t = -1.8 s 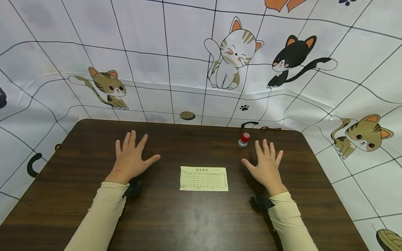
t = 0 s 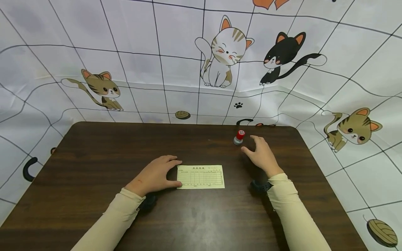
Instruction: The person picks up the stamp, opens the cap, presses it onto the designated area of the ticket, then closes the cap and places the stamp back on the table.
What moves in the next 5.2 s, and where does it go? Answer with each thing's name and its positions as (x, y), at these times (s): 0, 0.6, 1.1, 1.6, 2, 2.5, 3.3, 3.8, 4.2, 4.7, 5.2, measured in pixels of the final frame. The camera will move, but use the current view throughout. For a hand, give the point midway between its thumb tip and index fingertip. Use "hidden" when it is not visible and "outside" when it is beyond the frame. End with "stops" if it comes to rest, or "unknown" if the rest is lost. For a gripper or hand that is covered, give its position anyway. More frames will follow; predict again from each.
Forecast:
red and grey stamp: (241, 136) (240, 135) (241, 136) (240, 142) (241, 145) (242, 147) (241, 147) (241, 147) (241, 147) (238, 146) (226, 144)
grey round stamp cap: (238, 141) (237, 142) (237, 143) (237, 148) (238, 151) (238, 154) (238, 154) (238, 154) (238, 153) (232, 150) (219, 145)
yellow paper ticket: (200, 176) (201, 176) (200, 174) (200, 172) (200, 169) (200, 168) hidden hidden (199, 168) stops
right hand: (244, 142) (238, 134) (237, 136) (238, 142) (239, 145) (239, 148) (238, 148) (238, 147) (238, 148) (235, 146) (225, 143)

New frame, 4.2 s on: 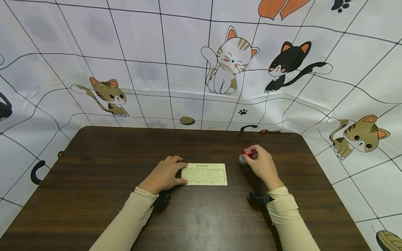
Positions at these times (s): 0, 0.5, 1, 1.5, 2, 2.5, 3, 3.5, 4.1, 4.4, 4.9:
red and grey stamp: (246, 153) (242, 152) (230, 150) (221, 151) (212, 157) (209, 160) stops
grey round stamp cap: (242, 160) (237, 156) (224, 151) (213, 151) (202, 157) (197, 160) stops
left hand: (186, 173) (187, 171) (189, 164) (195, 156) (198, 157) (198, 161) stops
right hand: (243, 154) (240, 152) (230, 149) (221, 152) (212, 158) (209, 161) stops

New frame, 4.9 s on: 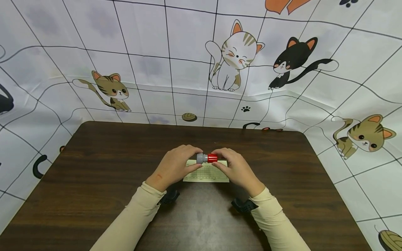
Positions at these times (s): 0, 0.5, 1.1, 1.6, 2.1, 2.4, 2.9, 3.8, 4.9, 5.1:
red and grey stamp: (211, 158) (211, 159) (211, 159) (211, 158) (211, 158) (215, 153) (221, 150) stops
grey round stamp cap: (200, 158) (200, 159) (200, 159) (200, 158) (200, 158) (194, 154) (184, 149) (171, 149) stops
left hand: (200, 159) (199, 160) (200, 160) (199, 159) (199, 159) (194, 155) (183, 151) (170, 149) stops
right hand: (210, 160) (210, 161) (210, 161) (210, 161) (211, 160) (217, 155) (222, 152) stops

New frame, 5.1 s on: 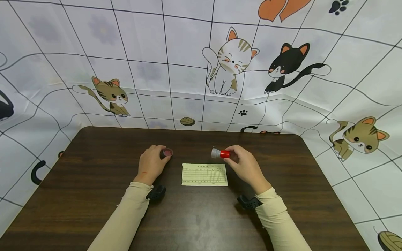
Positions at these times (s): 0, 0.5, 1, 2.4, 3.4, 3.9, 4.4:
left hand: (166, 152) (164, 151) (163, 153) (186, 173) (187, 170) stops

